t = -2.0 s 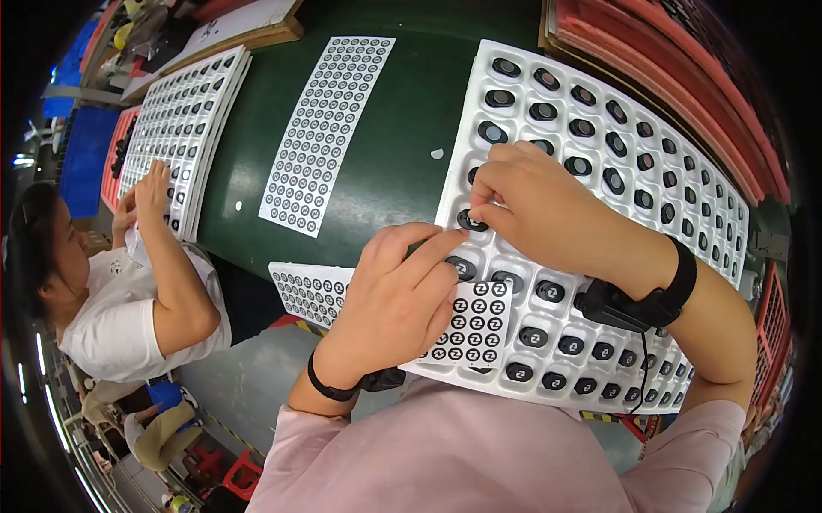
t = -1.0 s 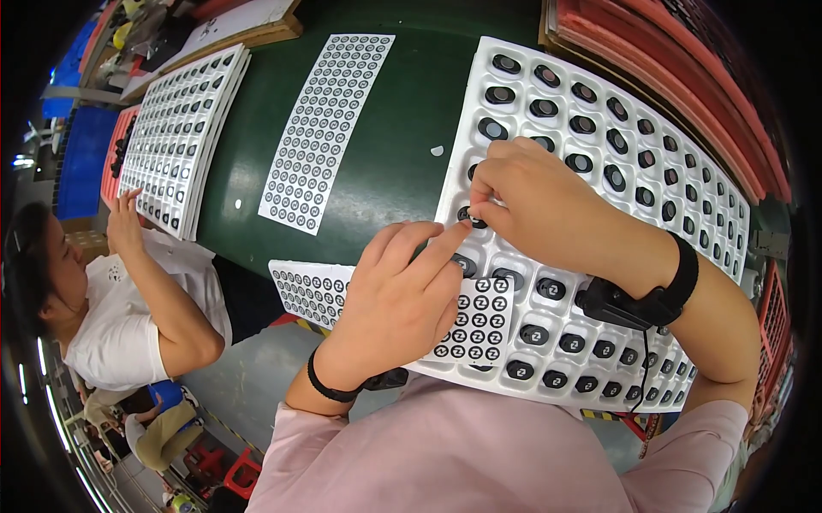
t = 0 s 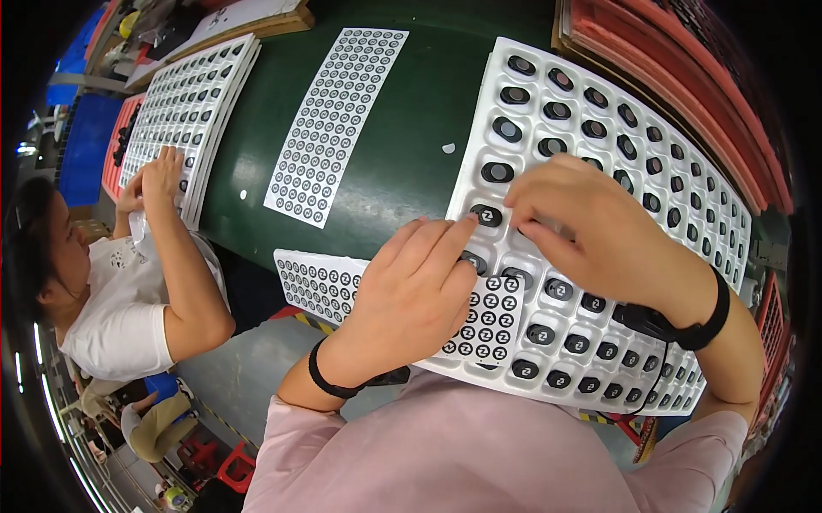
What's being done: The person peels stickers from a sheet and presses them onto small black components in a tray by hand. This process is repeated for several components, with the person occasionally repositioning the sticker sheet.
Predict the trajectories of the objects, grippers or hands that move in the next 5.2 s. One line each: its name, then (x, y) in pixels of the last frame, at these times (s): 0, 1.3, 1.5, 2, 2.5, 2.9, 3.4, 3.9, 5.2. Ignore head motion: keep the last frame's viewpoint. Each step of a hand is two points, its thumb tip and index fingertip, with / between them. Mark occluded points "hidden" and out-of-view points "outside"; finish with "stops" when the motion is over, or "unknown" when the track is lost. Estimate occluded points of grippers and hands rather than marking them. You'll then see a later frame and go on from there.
white sheet of round black stickers: (397, 304) (419, 319) (433, 324) (461, 335) (463, 333) (464, 337) (444, 321) (417, 309) (410, 303)
round black logo sticker: hidden hidden hidden hidden hidden (585, 357) (560, 285) (533, 226) hidden
left hand: (457, 289)/(457, 276) (502, 323)/(517, 309) (524, 343)/(543, 330) (543, 356)/(555, 353) (550, 350)/(553, 346) (554, 340)/(556, 334) (529, 320)/(536, 316) (490, 291)/(493, 285) (477, 309)/(482, 304)
right hand: (532, 226)/(532, 220) (551, 334)/(559, 322) (566, 341)/(572, 340) (575, 352)/(582, 353) (582, 353)/(592, 347) (588, 343)/(598, 344) (592, 345)/(595, 348) (546, 222)/(552, 216) unknown

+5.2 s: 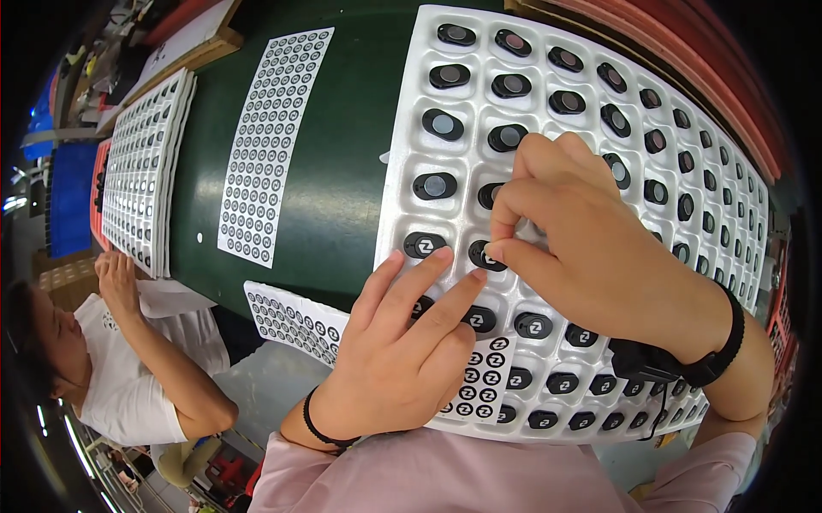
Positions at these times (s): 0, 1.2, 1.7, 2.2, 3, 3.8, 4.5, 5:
white sheet of round black stickers: (362, 350) (364, 349) (364, 349) (364, 345) (441, 405) (454, 395) stops
left hand: (443, 346)/(445, 345) (462, 341)/(449, 341) (462, 342)/(449, 342) (456, 336)/(452, 328) (545, 423)/(576, 422) (563, 427)/(581, 430) (567, 426)/(586, 426) (574, 411)/(590, 409)

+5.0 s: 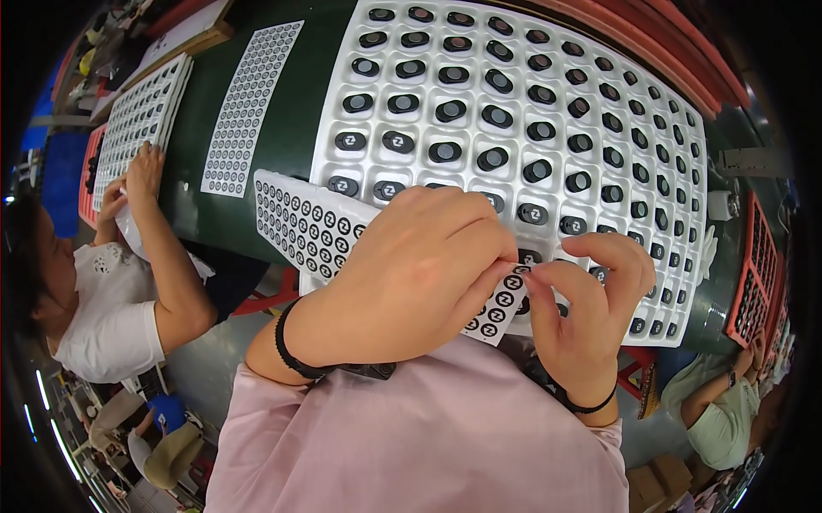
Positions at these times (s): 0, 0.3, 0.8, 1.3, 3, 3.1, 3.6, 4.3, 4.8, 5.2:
white sheet of round black stickers: (379, 259) (381, 258) (378, 256) (395, 259) (409, 231) stops
round black logo sticker: (521, 271) (525, 268) (525, 274) (563, 291) (445, 153) (444, 154) (443, 154) (444, 154) (444, 156) (442, 149)
left hand: (491, 269)/(503, 258) (495, 273)/(507, 259) (500, 275)/(507, 261) (533, 274)/(541, 263) (390, 182)/(409, 160) (388, 183)/(410, 161) (381, 189)/(421, 165) stops
right hand: (535, 278)/(542, 271) (533, 279)/(538, 272) (535, 288)/(537, 280) (578, 308)/(575, 296) (466, 154)/(469, 151) (465, 152)/(470, 151) (464, 151)/(469, 150) stops

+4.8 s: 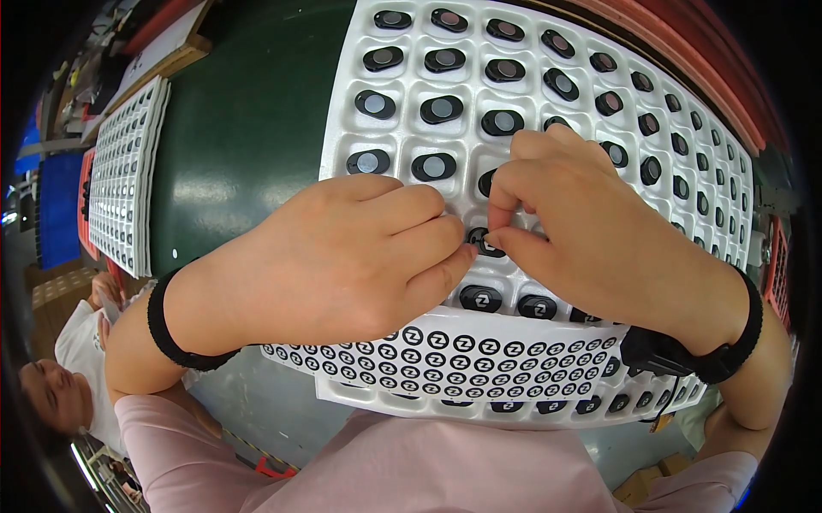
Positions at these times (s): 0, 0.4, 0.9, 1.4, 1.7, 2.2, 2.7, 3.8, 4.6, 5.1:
white sheet of round black stickers: (444, 357) (444, 357) (444, 357) (444, 357) (423, 337) (392, 387) (497, 474) (585, 442) (568, 438) (547, 461)
left hand: (410, 277)/(454, 251) (410, 275)/(456, 249) (413, 272)/(466, 243) (369, 231)/(430, 201) (226, 247)/(231, 211) (226, 337)/(256, 309) (327, 499)/(342, 443) (455, 464)/(481, 420) (474, 439)/(488, 417) (486, 468)/(486, 478)
right hand: (517, 225)/(519, 220) (519, 225)/(519, 217) (531, 229)/(521, 223) (568, 251)/(558, 235) (598, 333)/(597, 314) (620, 396)/(621, 394) (632, 440)/(645, 449) (525, 427)/(546, 434) (522, 429)/(536, 447) (516, 455)/(526, 473)

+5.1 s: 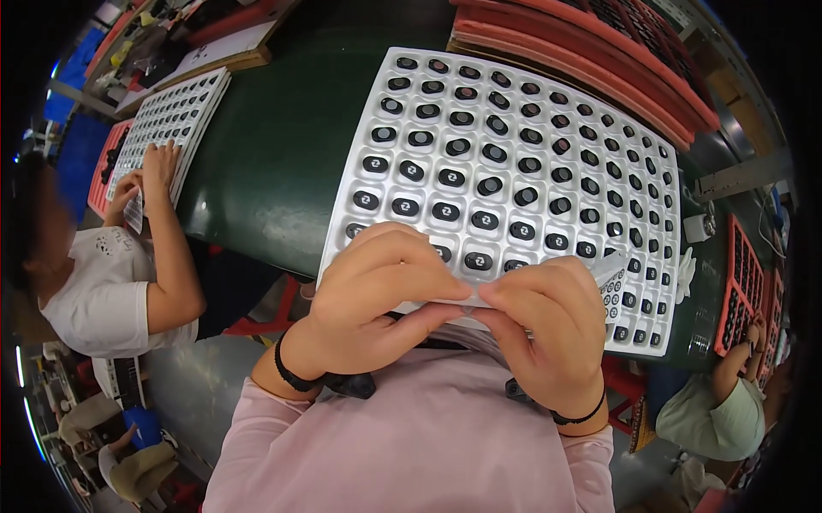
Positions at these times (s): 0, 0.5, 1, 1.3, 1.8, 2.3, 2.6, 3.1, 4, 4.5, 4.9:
white sheet of round black stickers: (507, 308) (478, 317) (475, 318) (495, 322) (513, 321) (487, 315) (468, 322) (434, 325) (426, 321) (431, 326) (435, 331)
left hand: (457, 321)/(455, 281) (436, 327)/(422, 287) (442, 325)/(429, 291) (450, 332)/(437, 304) (435, 328)/(425, 291) (439, 302)/(435, 272) (459, 329)/(457, 300) (472, 328)/(477, 300) (464, 342)/(469, 314) (468, 342)/(471, 324) (473, 348)/(458, 339)
right hand: (481, 315)/(487, 288) (522, 332)/(545, 296) (530, 331)/(541, 309) (540, 330)/(547, 315) (550, 321)/(559, 307) (533, 325)/(539, 311) (512, 331)/(515, 307) (519, 343)/(520, 319) (527, 349)/(525, 324) (517, 353)/(514, 330) (517, 358)/(511, 342)

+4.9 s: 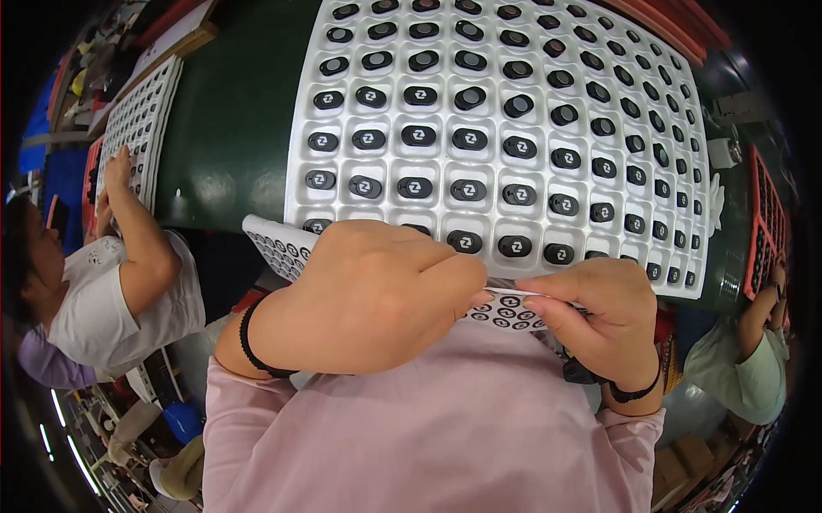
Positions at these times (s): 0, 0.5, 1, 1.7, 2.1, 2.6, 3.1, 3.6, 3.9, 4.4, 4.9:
white sheet of round black stickers: (426, 282) (445, 326) (506, 309) (584, 272) (604, 244) (597, 190) (586, 175) (570, 185) (578, 200) (590, 175) (581, 175)
left hand: (470, 301)/(449, 291) (424, 325)/(411, 311) (378, 290)/(361, 285) (433, 257)/(396, 242) (447, 220)/(439, 209) (453, 188)/(465, 169) (459, 195)/(460, 175) (492, 180)/(482, 168) (498, 183)/(484, 170) (473, 182)/(468, 182) (474, 174)/(477, 195)
right hand: (530, 309)/(520, 289) (553, 333)/(547, 319) (646, 313)/(648, 301) (699, 283)/(694, 282) (723, 265)/(711, 267) (717, 227)/(723, 215) (533, 185)/(531, 153) (523, 176)/(519, 149) (532, 179)/(531, 152) (508, 184)/(507, 156) (506, 198)/(503, 173)

